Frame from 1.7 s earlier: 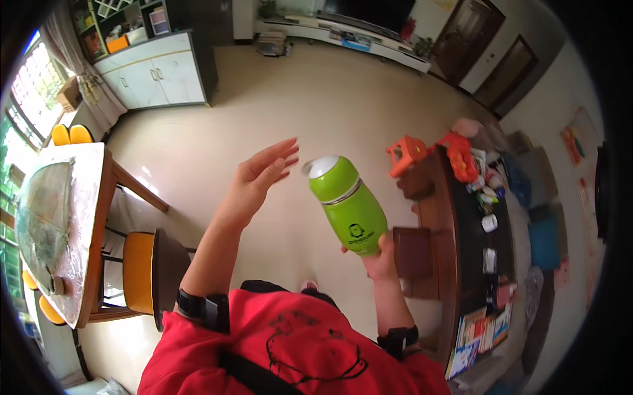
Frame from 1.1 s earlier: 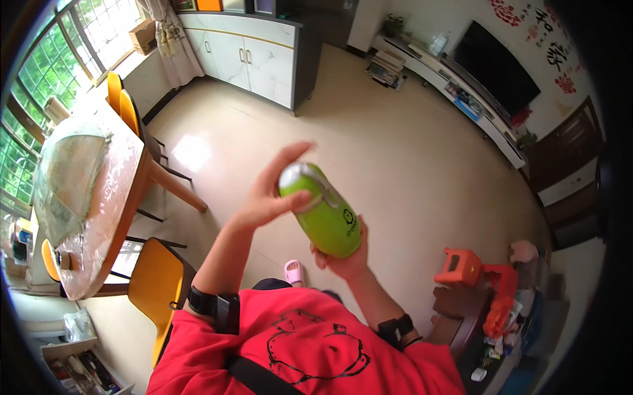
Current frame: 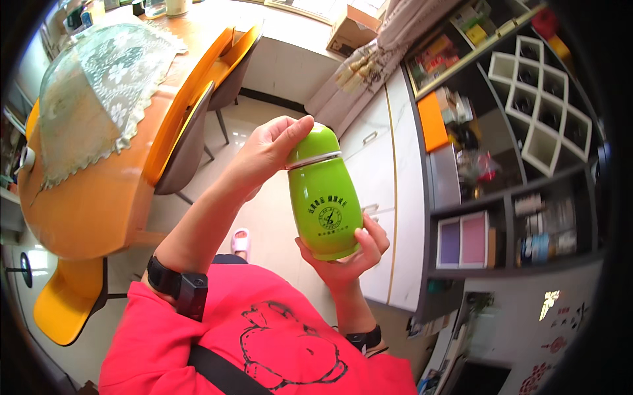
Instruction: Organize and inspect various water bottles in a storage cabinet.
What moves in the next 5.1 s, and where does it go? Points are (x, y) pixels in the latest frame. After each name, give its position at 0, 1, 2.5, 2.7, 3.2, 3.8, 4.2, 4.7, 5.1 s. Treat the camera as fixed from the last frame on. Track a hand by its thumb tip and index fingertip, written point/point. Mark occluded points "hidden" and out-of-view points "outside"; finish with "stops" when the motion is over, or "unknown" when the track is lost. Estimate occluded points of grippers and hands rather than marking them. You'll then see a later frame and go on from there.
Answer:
lime green bottle: (322, 196) (346, 22) outside outside outside outside outside (312, 0) (309, 1)
white cap with strap: (313, 179) (334, 3) outside outside outside outside outside outside outside
left hand: (311, 116)/(313, 130) outside/(336, 1) outside outside outside outside outside (317, 3)/outside outside/(315, 4)
right hand: (299, 235)/(358, 226) (369, 34)/(344, 37) (320, 6)/outside (316, 4)/(321, 0) outside outside outside outside (327, 2)/outside

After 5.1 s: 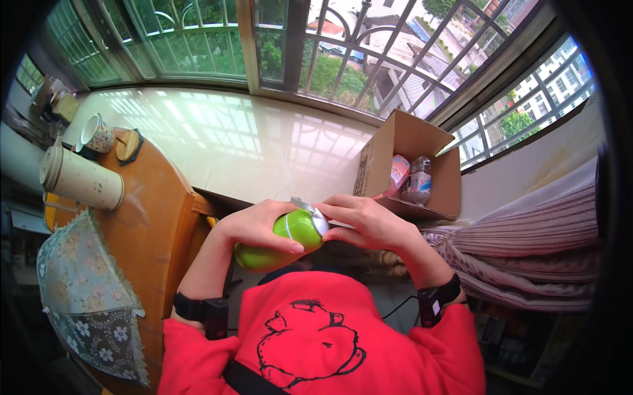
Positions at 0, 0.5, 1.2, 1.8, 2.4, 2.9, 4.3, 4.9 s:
lime green bottle: (283, 239) (293, 236) (309, 206) (267, 248) (305, 187) (300, 191) (291, 195) (299, 200)
white cap with strap: (319, 222) (294, 203) (334, 197) (329, 222) (392, 179) (340, 234) (319, 186) (326, 192)
left hand: (299, 249)/(305, 221) (308, 234)/(311, 192) (322, 226)/(315, 184) (292, 247)/(299, 226) (311, 212)/(303, 156) (307, 210)/(303, 161) (308, 211)/(295, 165) (313, 212)/(305, 171)
right hand: (329, 239)/(315, 206) (307, 196)/(294, 196) (348, 187)/(338, 170) (335, 235)/(330, 203) (407, 188)/(391, 155) (328, 238)/(313, 186) (318, 207)/(313, 155) (318, 210)/(324, 176)

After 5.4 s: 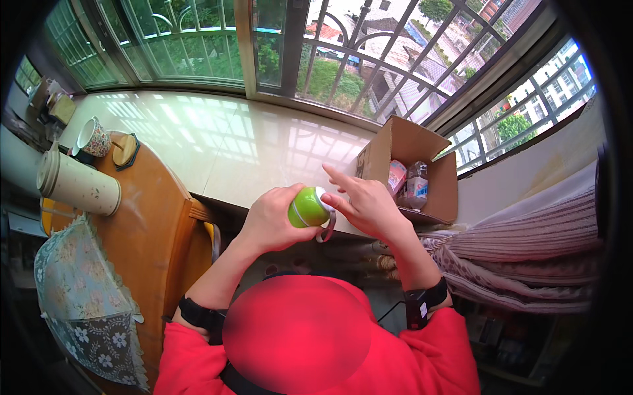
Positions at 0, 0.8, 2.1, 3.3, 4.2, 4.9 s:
lime green bottle: (305, 209) (307, 215) (324, 224) (394, 157) (397, 204) hidden
white cap with strap: (323, 198) (327, 200) (327, 193) (442, 138) (408, 200) hidden
left hand: (314, 225)/(306, 187) (321, 229)/(312, 198) (338, 238)/(330, 212) (346, 135)/(376, 151) (245, 279)/(248, 275) outside
right hand: (329, 191)/(331, 170) (339, 182)/(343, 189) (325, 193)/(327, 175) (439, 139)/(430, 108) (405, 205)/(413, 185) outside

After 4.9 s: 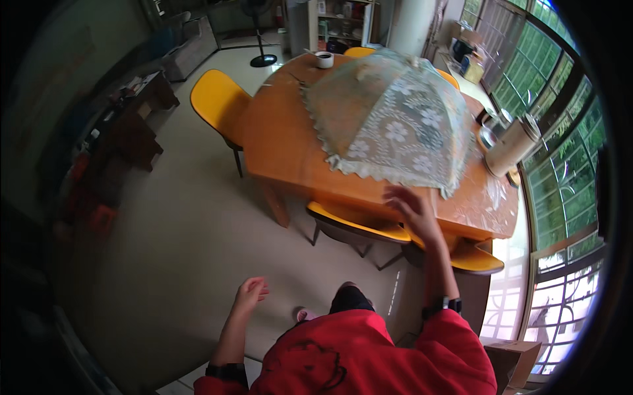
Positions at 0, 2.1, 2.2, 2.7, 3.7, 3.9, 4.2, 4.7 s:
left hand: (261, 278)/(263, 275) (270, 45)/(275, 47) (274, 43)/(279, 46) (311, 31)/(313, 33) (329, 16)/(327, 16) (332, 15)/(330, 13) (335, 14)/(328, 10) (325, 13)/(317, 10)
right hand: (392, 198)/(387, 187) (247, 58)/(258, 61) (258, 54)/(270, 56) (338, 20)/(340, 22) (334, 26)/(333, 24) stops

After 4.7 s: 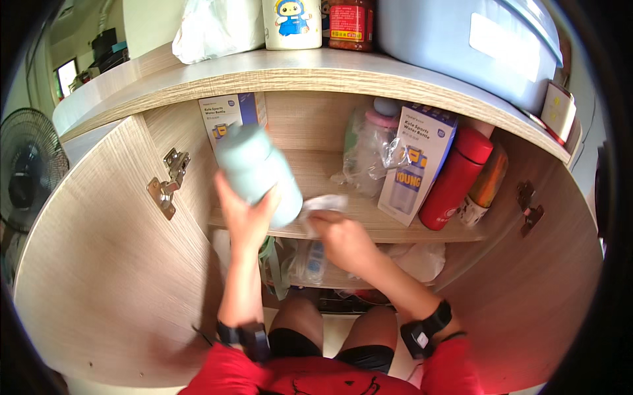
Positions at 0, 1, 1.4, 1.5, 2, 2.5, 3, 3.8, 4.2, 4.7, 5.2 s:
pale blue dotted bottle: (266, 185) (232, 223) (226, 240) (235, 241) (249, 224) (316, 273) (411, 266) (369, 238) (337, 229) (337, 294) (287, 292)
pale blue lid with loop: (242, 148) (205, 246) (202, 263) (206, 256) (221, 176) (335, 209) (370, 219) (429, 235) (411, 244) (487, 246) (470, 250)
crumpled white tissue: (321, 207) (305, 191) (284, 162) (298, 146) (282, 183) (313, 191) (349, 199) stops
left hand: (282, 178)/(235, 155) (267, 264)/(233, 219) (261, 275)/(220, 228) (267, 271)/(230, 223) (220, 231)/(247, 195) (276, 253)/(341, 219) (369, 290)/(383, 207) (317, 219)/(331, 190) (284, 198)/(308, 189) (253, 232)/(350, 206) (246, 224)/(304, 189)
right hand: (320, 229)/(311, 216) (294, 213)/(297, 201) (277, 173)/(278, 165) (276, 164)/(277, 154) (285, 208)/(284, 202) (402, 201)/(391, 172) (437, 214)/(416, 210) (423, 242)/(438, 194) (404, 268)/(406, 246) (491, 269)/(491, 216) (480, 277)/(485, 216)

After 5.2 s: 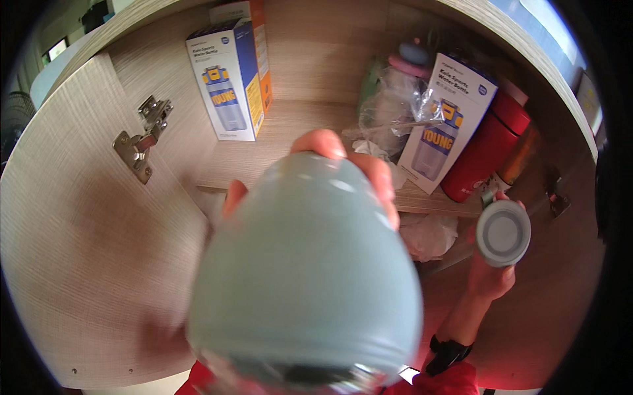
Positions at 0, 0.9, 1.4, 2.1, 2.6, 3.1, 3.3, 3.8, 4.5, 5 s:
pale blue dotted bottle: (307, 272) (337, 182) (342, 179) (331, 171) (336, 191) (311, 99) (306, 85) (297, 96) (302, 81) (302, 81)
pale blue lid with loop: (502, 232) (417, 170) (424, 168) (396, 151) (388, 179) (307, 38) (298, 46) (289, 59) (304, 53) (304, 53)
crumpled white tissue: (381, 163) (381, 163) (381, 163) (381, 163) (381, 163) (381, 163) (381, 163) (381, 163) (322, 176) (390, 176)
left hand: (252, 173)/(338, 127) (271, 161)/(314, 138) (293, 171)/(303, 137) (273, 152)/(311, 134) (294, 156)/(334, 152) (267, 107)/(277, 104) (275, 127)/(267, 127) (273, 132)/(266, 131) (360, 114)/(335, 75) (416, 123)/(400, 46)
right hand: (513, 265)/(517, 197) (414, 228)/(430, 123) (423, 199)/(430, 134) (418, 132)/(436, 133) (383, 220)/(373, 111) (304, 54)/(314, 24) (289, 55)/(303, 29) (286, 75)/(300, 43) (315, 199)/(305, 177) (402, 197)/(396, 176)

